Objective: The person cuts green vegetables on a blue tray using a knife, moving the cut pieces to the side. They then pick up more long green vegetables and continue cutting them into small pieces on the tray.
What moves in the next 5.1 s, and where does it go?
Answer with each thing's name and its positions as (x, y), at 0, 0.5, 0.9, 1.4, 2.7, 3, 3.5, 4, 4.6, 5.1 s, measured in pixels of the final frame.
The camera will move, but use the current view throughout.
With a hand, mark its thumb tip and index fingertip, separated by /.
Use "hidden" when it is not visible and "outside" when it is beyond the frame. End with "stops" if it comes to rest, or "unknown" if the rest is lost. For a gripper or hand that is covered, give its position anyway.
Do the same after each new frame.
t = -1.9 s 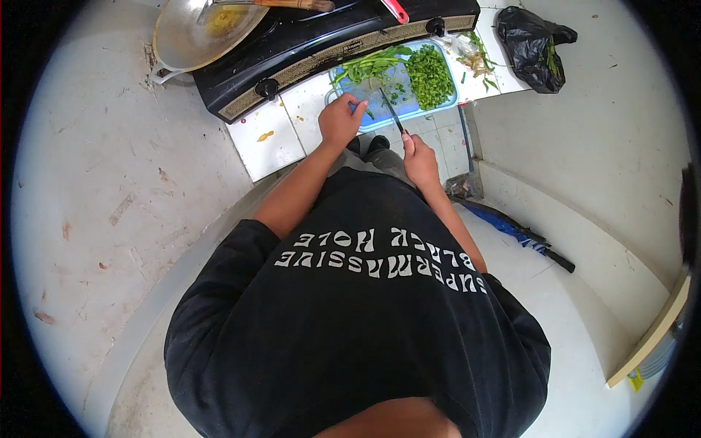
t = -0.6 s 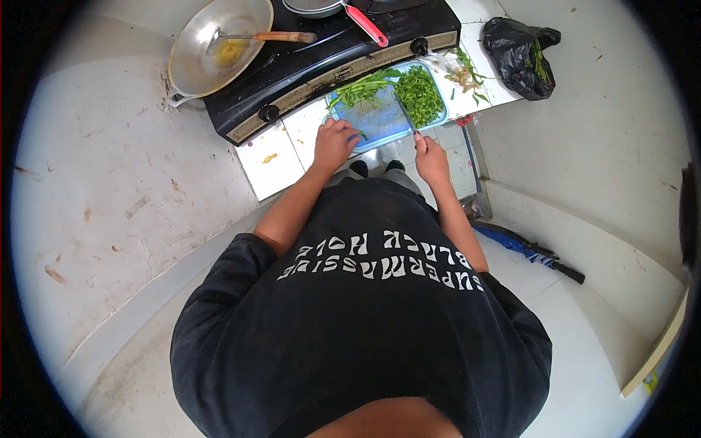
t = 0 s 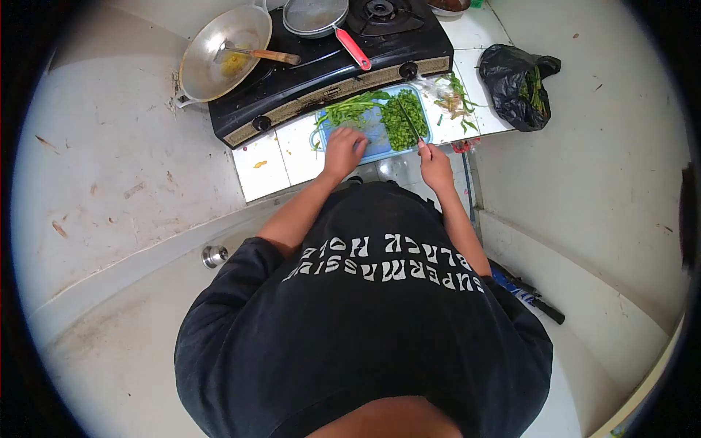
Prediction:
kitchen knife with black handle: (413, 127) (431, 126) (421, 118) (409, 133) (387, 144) (387, 143) (384, 141) (384, 141) (382, 141) (384, 147)
long green vegetable stalk: hidden hidden (358, 108) (369, 130) stops
left hand: (362, 143)/(363, 140) (351, 115)/(352, 106) (347, 108)/(346, 106) (365, 138)/(372, 126) (370, 133)/(372, 131) stops
right hand: (422, 143)/(422, 152) (441, 142)/(440, 150) (429, 134)/(431, 146) (415, 149)/(417, 161) (392, 163)/(395, 175) (390, 161)/(393, 173) (389, 158)/(391, 171) (387, 156)/(390, 169) (386, 158)/(389, 172) (388, 163)/(391, 176)

